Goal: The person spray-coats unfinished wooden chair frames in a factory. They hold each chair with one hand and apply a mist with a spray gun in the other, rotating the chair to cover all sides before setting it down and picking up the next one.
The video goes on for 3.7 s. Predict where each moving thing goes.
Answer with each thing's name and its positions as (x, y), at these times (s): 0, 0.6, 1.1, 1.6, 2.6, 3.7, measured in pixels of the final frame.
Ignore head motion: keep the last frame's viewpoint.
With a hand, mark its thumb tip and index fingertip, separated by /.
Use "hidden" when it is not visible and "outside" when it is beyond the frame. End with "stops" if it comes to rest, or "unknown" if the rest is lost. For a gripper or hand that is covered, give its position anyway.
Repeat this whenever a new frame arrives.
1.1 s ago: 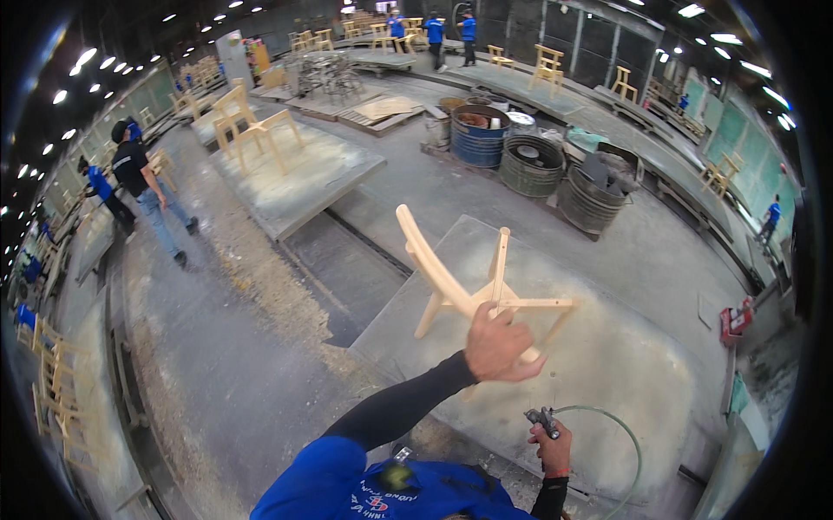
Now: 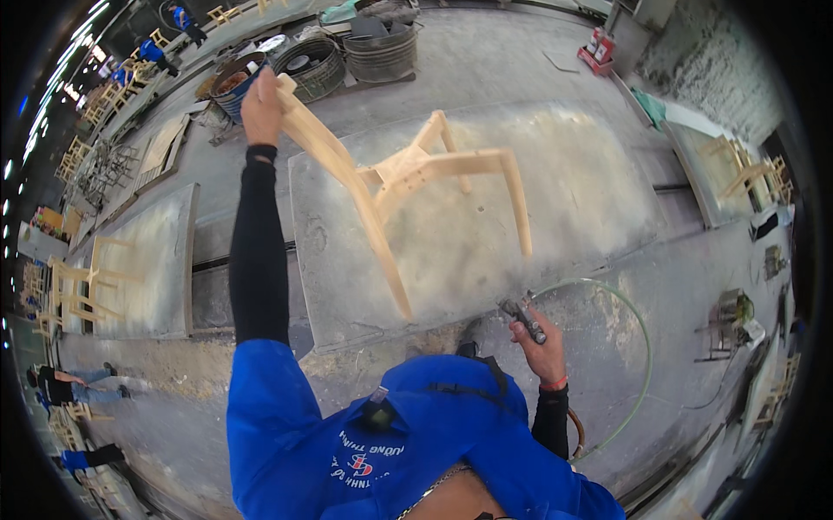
unfinished wooden chair frame: (397, 178) (393, 167) (400, 160) (404, 158) (389, 164) (387, 167)
metal spray gun with green hose: (522, 320) (523, 313) (542, 317) (546, 325) (474, 336) (417, 378)
left hand: (269, 74)/(278, 84) (262, 56)/(275, 71) (266, 55)/(279, 68) (268, 52)/(278, 63) (281, 67)/(295, 49) (307, 56)/(300, 60)
right hand: (516, 327)/(522, 307) (516, 329)/(524, 300) (533, 329)/(545, 303) (538, 334)/(551, 310) (455, 370)/(480, 315) (418, 397)/(417, 364)

